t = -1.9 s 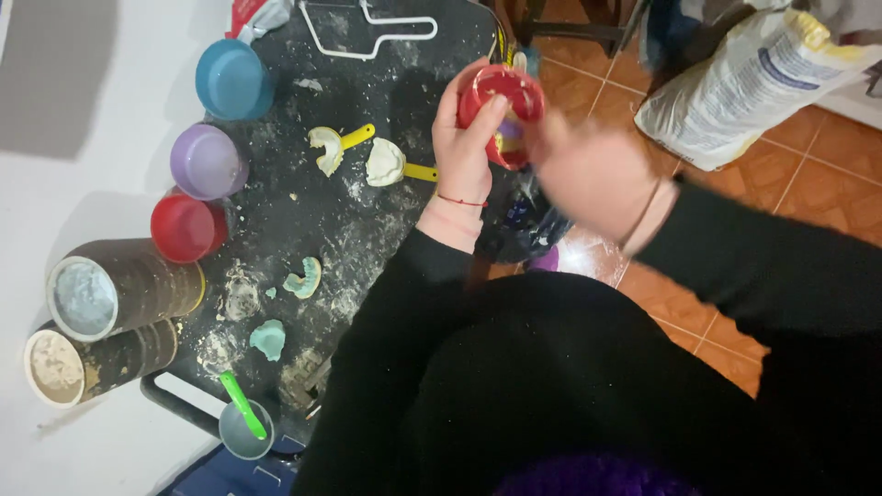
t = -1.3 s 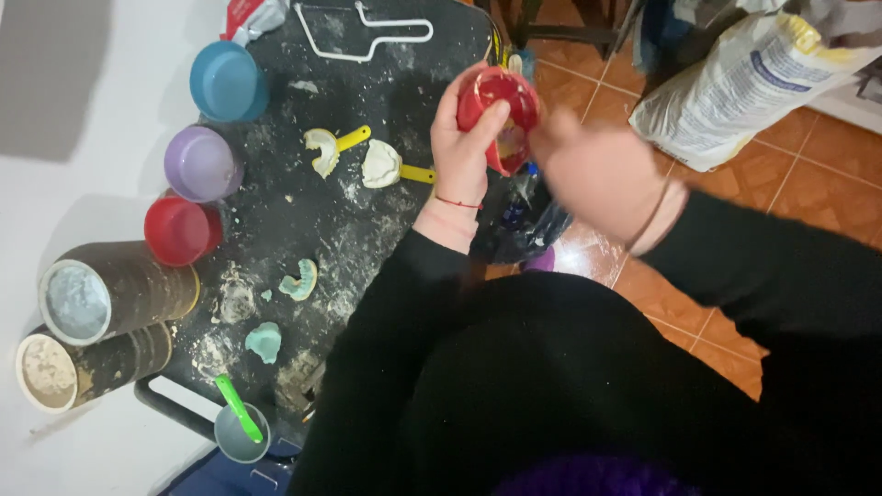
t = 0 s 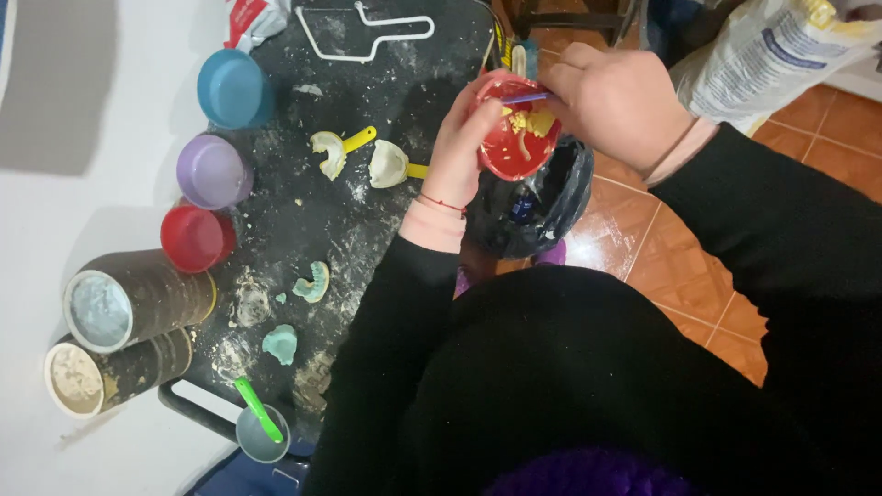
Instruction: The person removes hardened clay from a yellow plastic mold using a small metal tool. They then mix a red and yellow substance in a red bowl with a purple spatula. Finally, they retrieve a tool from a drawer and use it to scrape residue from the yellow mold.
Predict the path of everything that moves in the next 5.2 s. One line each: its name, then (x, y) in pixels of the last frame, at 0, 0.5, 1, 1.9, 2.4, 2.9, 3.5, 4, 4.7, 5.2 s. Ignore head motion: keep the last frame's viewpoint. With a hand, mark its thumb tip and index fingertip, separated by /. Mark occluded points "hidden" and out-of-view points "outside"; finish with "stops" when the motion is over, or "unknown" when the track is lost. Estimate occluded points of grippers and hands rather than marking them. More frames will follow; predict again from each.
red rubber mixing bowl: (517, 127) (488, 109) (493, 105) (496, 103) (502, 105) (512, 101) (523, 92) (526, 81) stops
purple spatula: (532, 98) (516, 110) (527, 73) (524, 117) (516, 122) (527, 122) (546, 90) (549, 97) (555, 120) (543, 87)
left hand: (491, 106)/(504, 75) (486, 88)/(474, 57) (501, 82)/(489, 52) (501, 79)/(498, 52) (509, 93)/(503, 53) (524, 89)/(516, 48) (534, 109)/(532, 43) (535, 136)/(543, 48) (529, 120)/(529, 35) (528, 116)/(527, 31)
right hand: (548, 108)/(541, 71) (564, 124)/(547, 108) (566, 113)/(559, 101) (565, 112)/(553, 92) (558, 130)/(549, 113) (567, 130)/(561, 112) (575, 114)/(568, 94) (578, 114)/(575, 100) (582, 125)/(581, 113) (571, 105)/(578, 97)

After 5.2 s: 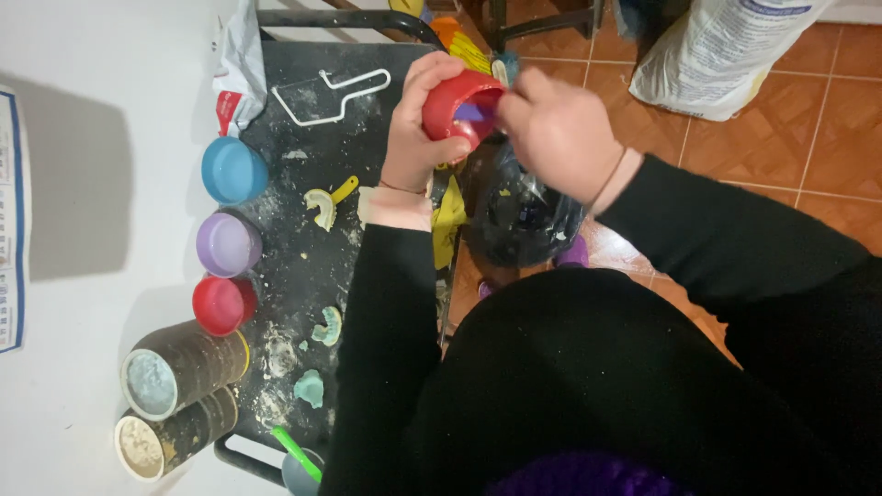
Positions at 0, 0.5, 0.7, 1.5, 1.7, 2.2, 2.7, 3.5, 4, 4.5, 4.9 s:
red rubber mixing bowl: (462, 110) (462, 117) (469, 114) (476, 106) (478, 102) (480, 111) (447, 217) (504, 267) (702, 74) outside outside
purple spatula: (480, 114) (495, 146) (498, 141) (525, 130) (528, 90) (534, 121) (546, 160) (553, 224) (760, 19) outside outside
left hand: (470, 143)/(453, 69) (463, 139)/(454, 72) (475, 141)/(465, 76) (487, 127)/(476, 68) (487, 121)/(475, 63) (499, 134)/(477, 78) (407, 221)/(422, 190) (479, 287)/(482, 252) (671, 61)/(708, 51) outside outside
right hand: (510, 124)/(514, 115) (527, 147)/(523, 137) (531, 145)/(528, 136) (547, 126)/(554, 115) (547, 118)/(550, 103) (554, 134)/(560, 121) (557, 177)/(554, 179) (587, 245)/(557, 212) (808, 46)/(774, 14) outside outside

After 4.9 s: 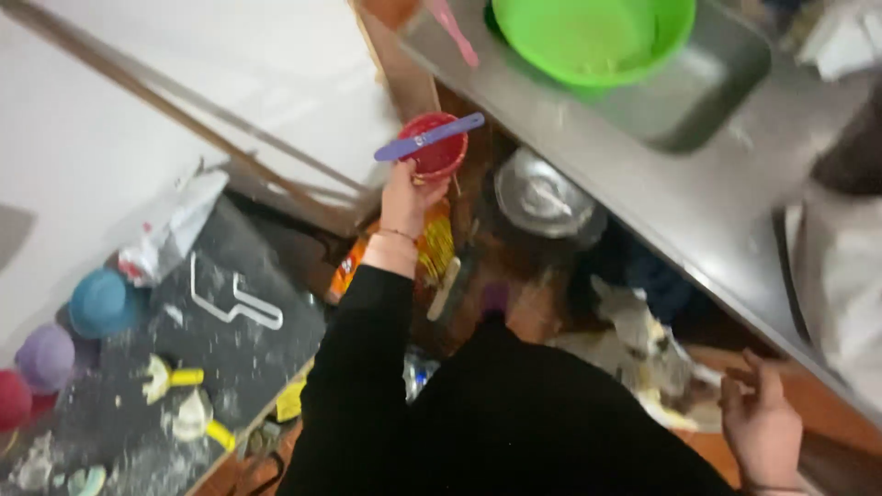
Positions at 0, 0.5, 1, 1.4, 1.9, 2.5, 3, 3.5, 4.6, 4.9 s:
red rubber mixing bowl: (431, 147) (385, 0) (386, 10) hidden hidden hidden hidden hidden hidden hidden
purple spatula: (429, 136) outside outside hidden hidden hidden hidden hidden hidden hidden
white coping saw: (233, 296) (233, 296) (233, 296) (233, 296) (233, 296) (239, 269) (242, 387) outside outside outside
left hand: (405, 155)/(411, 138) (371, 13)/(368, 4) (425, 116)/(423, 114) (433, 371)/(428, 370) outside outside outside outside outside outside
right hand: (724, 372)/(744, 355) (641, 208)/(650, 183) (636, 211)/(639, 200) (631, 216)/(655, 225) (470, 318)/(464, 287) (281, 286)/(277, 275) (272, 421)/(272, 405) outside outside outside

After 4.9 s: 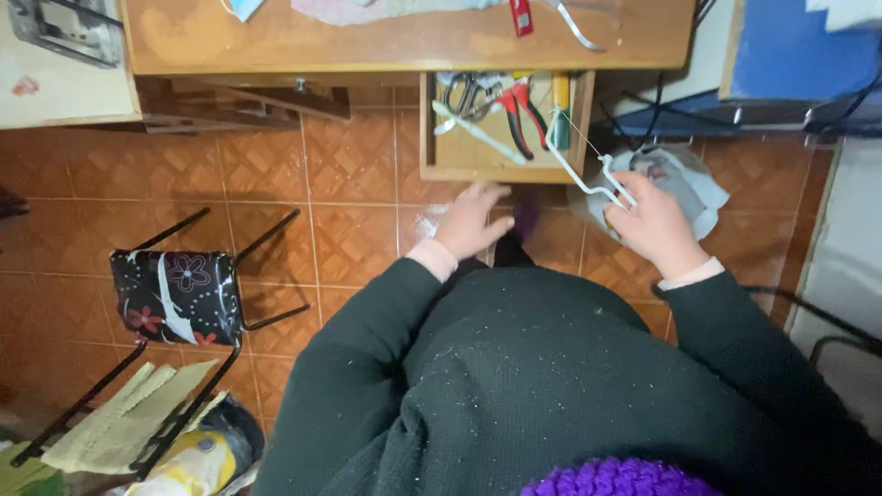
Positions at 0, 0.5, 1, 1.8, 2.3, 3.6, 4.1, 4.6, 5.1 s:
white coping saw: (587, 161) (523, 154) (511, 134) (511, 134) (511, 134) (511, 134) (511, 134) hidden hidden
wooden desk drawer: (504, 127) (501, 153) (502, 148) (500, 153) (500, 153) (504, 153) (499, 127) (503, 83) hidden
small metal knife: hidden hidden hidden hidden hidden (499, 118) (676, 106) (769, 362) outside
white and green toothbrush: (478, 132) (478, 132) (478, 132) (478, 132) (461, 202) (466, 157) (483, 118) hidden hidden
left hand: (507, 218)/(505, 185) (490, 270)/(499, 248) (494, 272)/(505, 250) (495, 271)/(507, 252) (497, 265)/(507, 248) (494, 268)/(503, 250) (494, 226)/(499, 199) (525, 168)/(518, 110) (618, 336)/(627, 316)
right hand: (605, 205)/(612, 178) (536, 202)/(547, 181) (455, 171)/(451, 165) (457, 184)/(454, 180) (452, 195)/(450, 187) (471, 125)/(474, 136) (682, 147)/(667, 122) (741, 390)/(748, 377) outside

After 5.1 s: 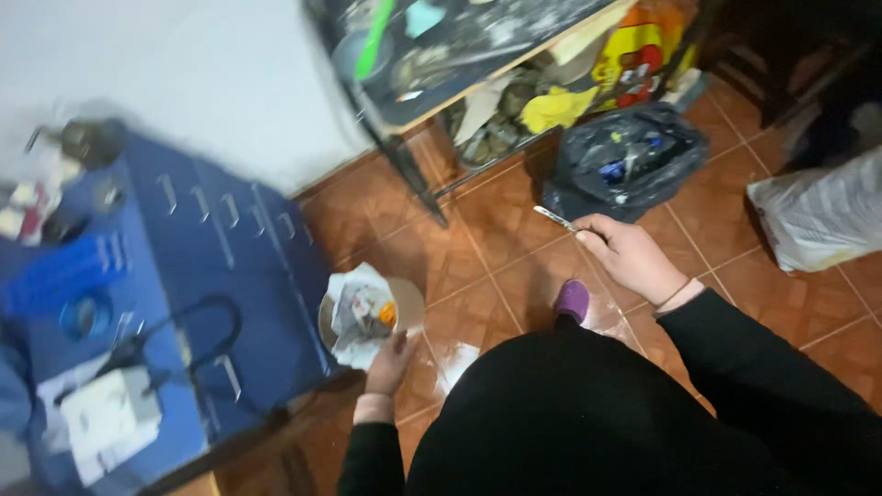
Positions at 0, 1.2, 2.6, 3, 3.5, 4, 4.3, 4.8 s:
small metal knife: (562, 222) (718, 14) outside outside outside (719, 45) stops
yellow upper impression tray: hidden outside outside outside outside (703, 28) (694, 54) (655, 96)
left hand: (417, 344)/(407, 334) outside outside outside outside outside/(720, 15) (691, 25)/(707, 38) (671, 68)/(679, 83)
right hand: (581, 239)/(579, 229) (731, 19)/(725, 29) outside outside outside/(782, 7) (722, 49)/(729, 66) (717, 43)/(718, 62) (697, 49)/(709, 42)

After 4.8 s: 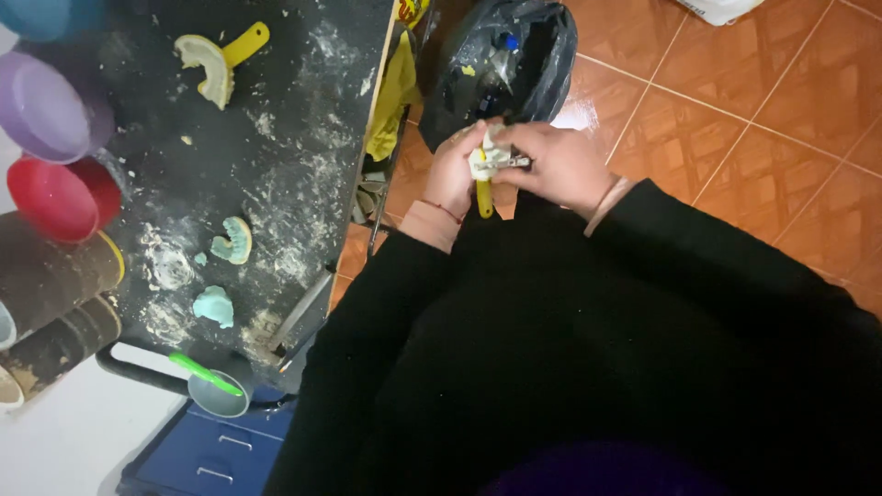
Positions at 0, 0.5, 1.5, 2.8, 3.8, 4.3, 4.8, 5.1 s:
small metal knife: (515, 161) (552, 90) (560, 113) hidden (594, 98) (553, 82) (526, 88) (559, 33)
yellow upper impression tray: (485, 164) (473, 184) (466, 139) (497, 106) (487, 161) (514, 134) (519, 134) (523, 130)
left hand: (477, 122)/(498, 121) (469, 148)/(487, 157) (448, 98)/(482, 101) (465, 87)/(491, 46) (467, 106)/(505, 143) (518, 136)/(531, 114) (530, 137)/(515, 133) (529, 128)/(517, 123)
right hand: (494, 180)/(500, 145) (541, 108)/(550, 108) (570, 128)/(578, 126) (505, 143)/(518, 150) (592, 106)/(617, 113) (548, 111)/(539, 95) (520, 105)/(527, 97) (536, 72)/(536, 77)

